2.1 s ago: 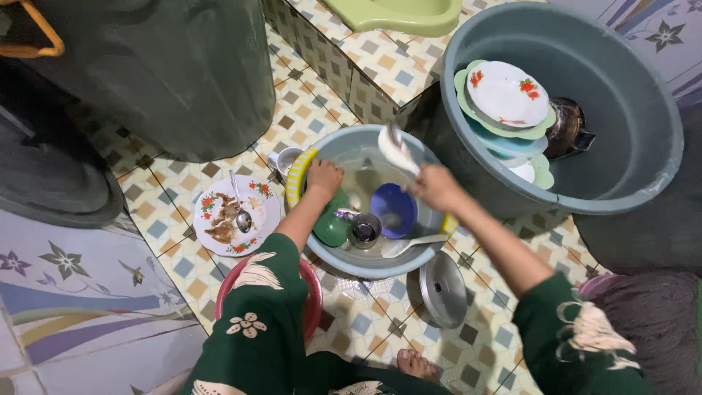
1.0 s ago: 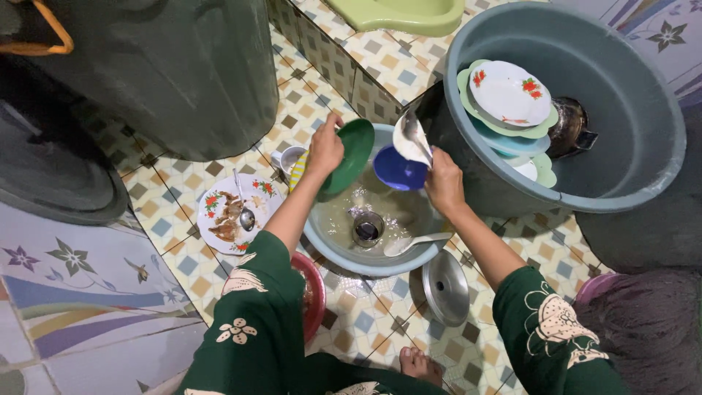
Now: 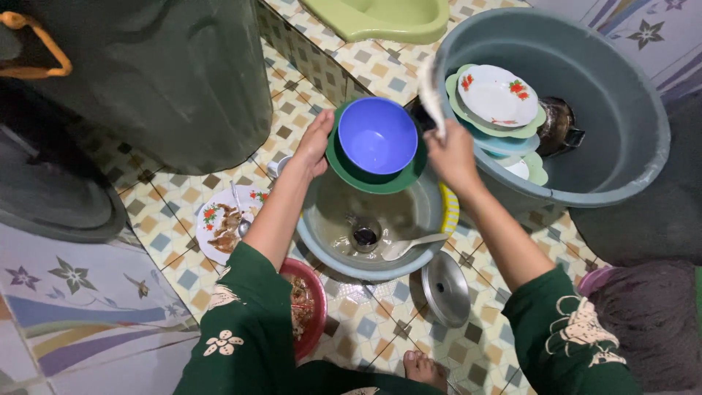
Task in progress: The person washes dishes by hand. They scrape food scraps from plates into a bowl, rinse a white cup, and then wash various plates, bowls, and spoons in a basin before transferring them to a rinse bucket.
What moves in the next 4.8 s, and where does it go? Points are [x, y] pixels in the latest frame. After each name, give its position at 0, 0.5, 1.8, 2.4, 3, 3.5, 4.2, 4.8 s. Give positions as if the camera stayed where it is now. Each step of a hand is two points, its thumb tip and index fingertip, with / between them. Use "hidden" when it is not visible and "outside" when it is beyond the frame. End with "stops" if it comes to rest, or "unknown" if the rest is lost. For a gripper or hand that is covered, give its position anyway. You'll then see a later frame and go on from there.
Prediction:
green plate: [375, 151] [463, 110] [497, 92] stops
blue plastic bowl: [377, 136] [464, 92] [509, 75] stops
white rice paddle bunched with spoons: [432, 97] [564, 76] [386, 184] [370, 206] [365, 216] [393, 151] [513, 124] [495, 122]
glass mug with spoon: [364, 235] [364, 235] [364, 235] [364, 235] [360, 230] [360, 191] [421, 147] [427, 138]
left hand: [329, 114]/[342, 112] [378, 84]/[397, 88] [360, 200]/[360, 199] [343, 234]/[338, 235] [352, 228]/[346, 226] [352, 179]/[345, 190] [403, 134]/[395, 152] [409, 125]/[401, 146]
right hand: [427, 133]/[434, 134] [518, 123]/[531, 124] [402, 207]/[405, 202] [394, 227]/[390, 215] [384, 232]/[383, 228] [415, 176]/[413, 171] [511, 136]/[508, 136] [514, 105]/[508, 85]

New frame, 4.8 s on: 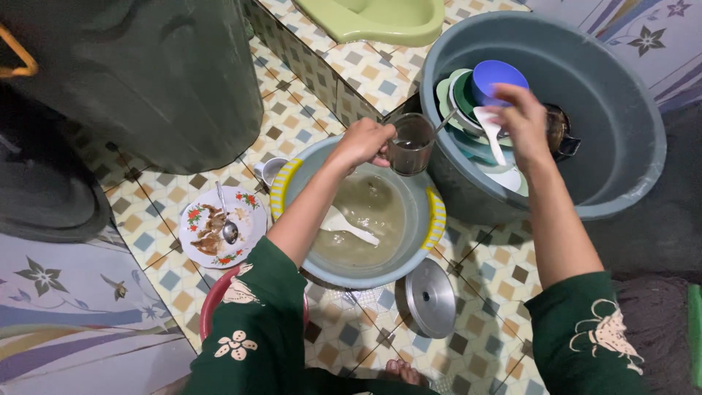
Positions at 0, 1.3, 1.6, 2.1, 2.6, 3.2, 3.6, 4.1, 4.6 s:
glass mug with spoon: [410, 144] [526, 119] [513, 107] [513, 103] [511, 104] stops
white rice paddle: [346, 225] [346, 225] [346, 225] [346, 225] [346, 225] [346, 225] [346, 225] [335, 220] [352, 191]
left hand: [393, 130]/[384, 151] [374, 115]/[380, 124] [374, 120]/[380, 131] [373, 129]/[379, 137] [376, 132]/[381, 138] [363, 150]/[359, 154] [337, 194]/[334, 195] [329, 198]/[330, 198] [329, 161]/[327, 153]
right hand: [502, 110]/[496, 90] [510, 124]/[553, 104] [495, 115]/[537, 91] [501, 101]/[544, 86] [498, 110]/[542, 83] [508, 93]/[538, 69] [341, 240]/[363, 211] [352, 232]/[353, 225] [375, 204]/[376, 197]

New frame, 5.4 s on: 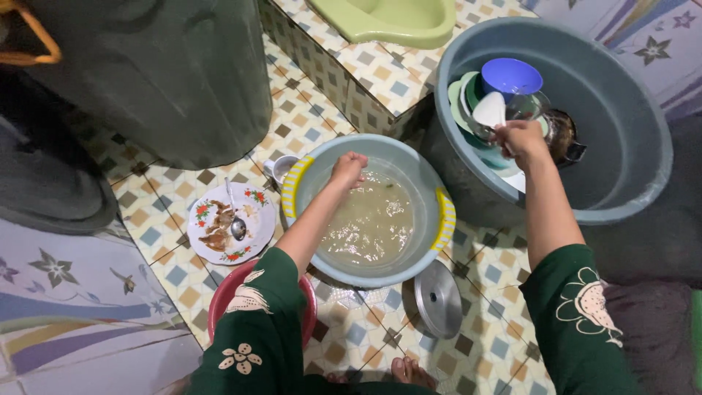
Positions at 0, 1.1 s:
white rice paddle: [493, 114] [470, 118]
left hand: [364, 160]/[365, 160] [304, 158]/[302, 157]
right hand: [498, 127]/[495, 129] [392, 166]/[390, 150]

